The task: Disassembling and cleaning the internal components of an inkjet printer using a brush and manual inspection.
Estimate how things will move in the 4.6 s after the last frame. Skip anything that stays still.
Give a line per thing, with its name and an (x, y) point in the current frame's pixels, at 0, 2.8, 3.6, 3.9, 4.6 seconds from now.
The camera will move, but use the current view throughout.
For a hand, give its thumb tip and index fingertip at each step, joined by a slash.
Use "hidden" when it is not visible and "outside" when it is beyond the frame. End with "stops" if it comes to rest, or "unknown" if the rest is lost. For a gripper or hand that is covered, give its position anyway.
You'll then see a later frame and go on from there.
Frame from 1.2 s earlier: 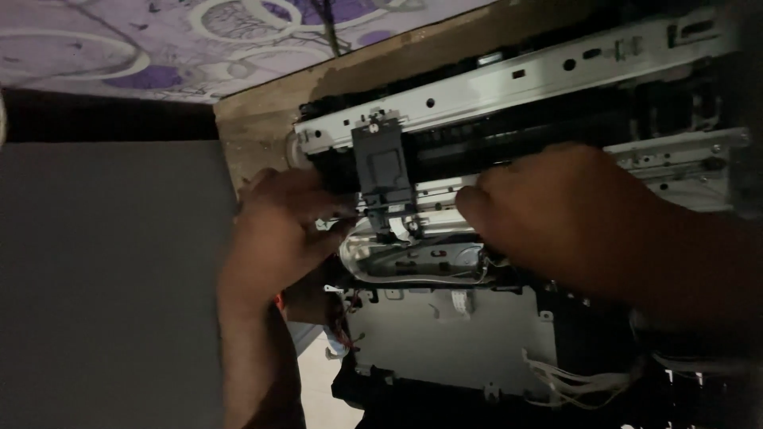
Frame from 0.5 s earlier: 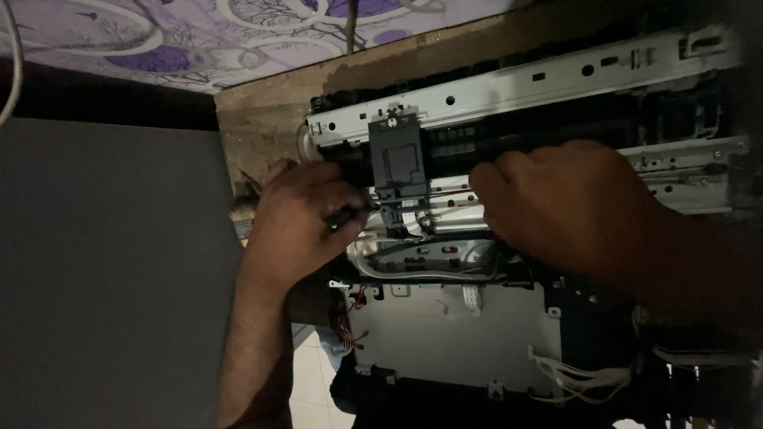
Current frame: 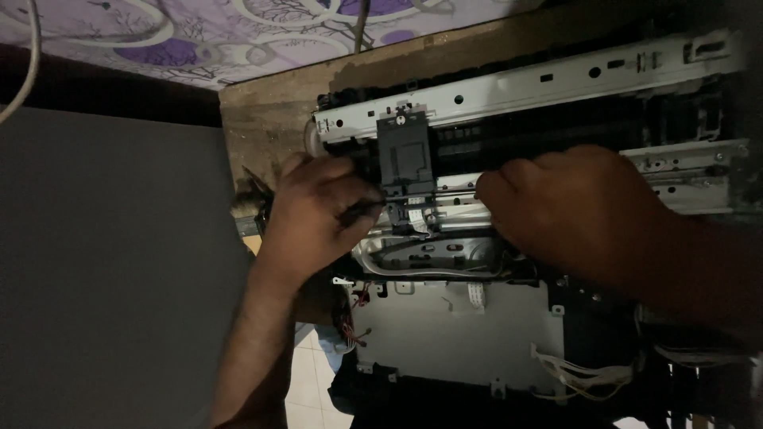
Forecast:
thin translucent encoder strip: (444, 197) outside outside outside (757, 231)
left hand: (378, 210)/(375, 200) (394, 231)/(382, 227) (323, 255)/(321, 216) (366, 252)/(367, 221) (401, 222)/(416, 221)
right hand: (515, 193)/(515, 205) outside outside outside outside

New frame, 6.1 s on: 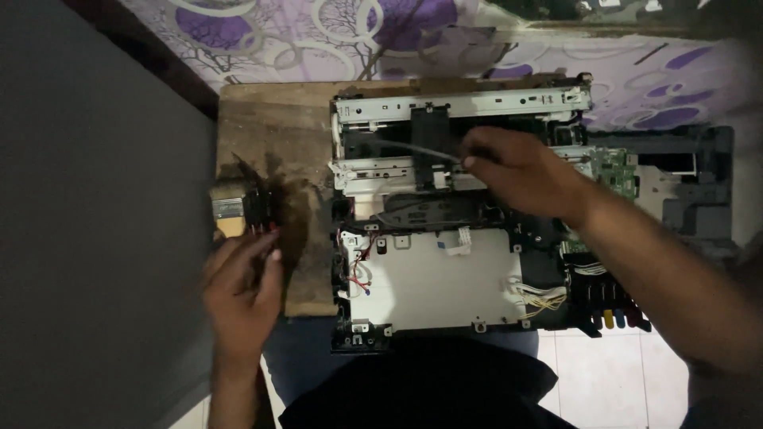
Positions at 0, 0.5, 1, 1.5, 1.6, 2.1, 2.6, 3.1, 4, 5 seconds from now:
thin translucent encoder strip: (423, 150) (413, 201) (411, 204) (402, 208) (403, 208) (402, 205) (434, 208) (449, 185) (538, 150) (524, 166)
left hand: (275, 250)/(278, 237) (338, 225)/(334, 197) (350, 206)/(350, 178) (342, 211)/(339, 199) (339, 213)/(339, 200) (327, 205)/(337, 199) (374, 214)/(375, 208) (390, 192)/(391, 185) (363, 231)/(372, 217) (354, 251)/(362, 241)
right hand: (467, 159)/(466, 172) (492, 199)/(488, 201) (475, 221)/(470, 224) (466, 220)/(466, 220) (466, 219)/(469, 221) (470, 218)/(469, 222) (499, 216)/(479, 208) (513, 193)/(505, 184) outside outside/(704, 81)

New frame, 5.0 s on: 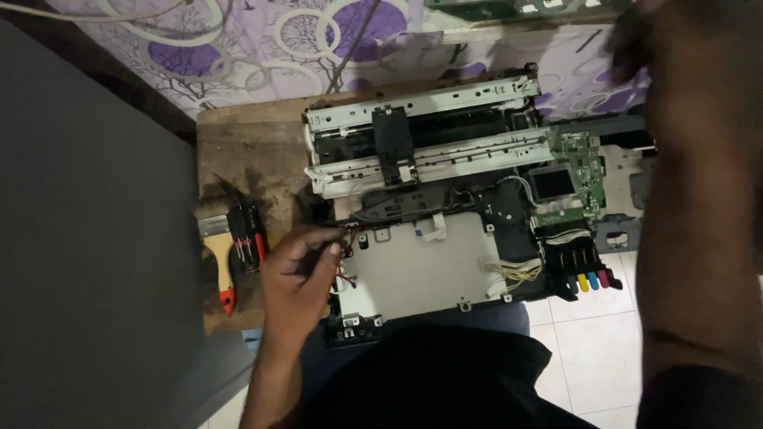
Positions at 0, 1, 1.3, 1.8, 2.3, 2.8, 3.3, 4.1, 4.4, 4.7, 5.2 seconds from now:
thin translucent encoder strip: (477, 145) (414, 184) (414, 183) (411, 180) (416, 177) (415, 176) (419, 176) (420, 176) (420, 175) (418, 174) (410, 178)
left hand: (335, 245)/(340, 234) (330, 230)/(342, 220) (331, 228)/(341, 218) (328, 222)/(336, 214) (333, 221)/(344, 213) (335, 218)/(342, 208) stops
right hand: outside/(621, 54) (493, 152)/(483, 147) (496, 146)/(484, 137) (490, 147)/(478, 138) (488, 142)/(481, 130) (492, 147)/(481, 136) (498, 147)/(491, 142) (498, 144)/(489, 143) (497, 141)/(489, 138) (491, 144)/(487, 142) (476, 154)/(479, 150)

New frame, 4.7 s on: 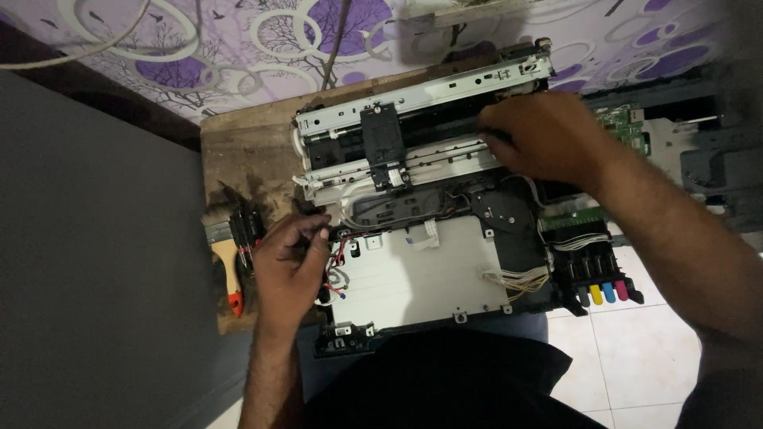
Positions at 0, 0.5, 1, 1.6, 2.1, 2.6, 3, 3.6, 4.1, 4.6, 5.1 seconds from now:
thin translucent encoder strip: (405, 178) (398, 182) (402, 187) (397, 195) (386, 178) (384, 179) (387, 180) (386, 183) (384, 183) (380, 178) (384, 173)
left hand: (321, 228)/(329, 218) (321, 229)/(331, 219) (367, 213)/(347, 162) (375, 207)/(377, 196) (325, 215)/(330, 204) (326, 218)/(331, 205) (327, 213)/(333, 204) (329, 214)/(335, 203) (328, 215)/(333, 204) (328, 209)/(332, 197) (337, 201)/(340, 188)
right hand: (489, 139)/(486, 135) (473, 150)/(478, 144) (465, 184)/(450, 172) (434, 194)/(417, 184) (450, 150)/(441, 137) (443, 147)/(434, 139) (449, 155)/(442, 146) (446, 154)/(437, 147) (443, 159)/(435, 150) (434, 154)/(426, 149) (439, 153)/(429, 142)

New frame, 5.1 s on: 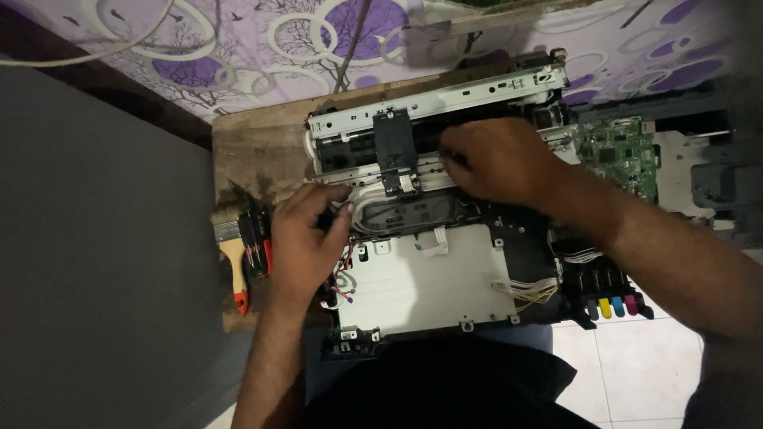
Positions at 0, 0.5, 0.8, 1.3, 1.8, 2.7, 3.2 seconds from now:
thin translucent encoder strip: (397, 179) (389, 173) (369, 171) (369, 167) (346, 173) (309, 177) (320, 172)
left hand: (348, 206)/(353, 193) (353, 189)/(354, 170) (354, 185)/(349, 162) (356, 177)/(356, 165) (320, 184)/(315, 174) (296, 183)/(295, 177) (313, 178)/(313, 172)
right hand: (452, 161)/(442, 150) (436, 166)/(434, 159) (417, 167)/(416, 163) (405, 167)/(404, 159) (377, 183)/(374, 168) (319, 171)/(315, 163) (322, 161)/(320, 149)

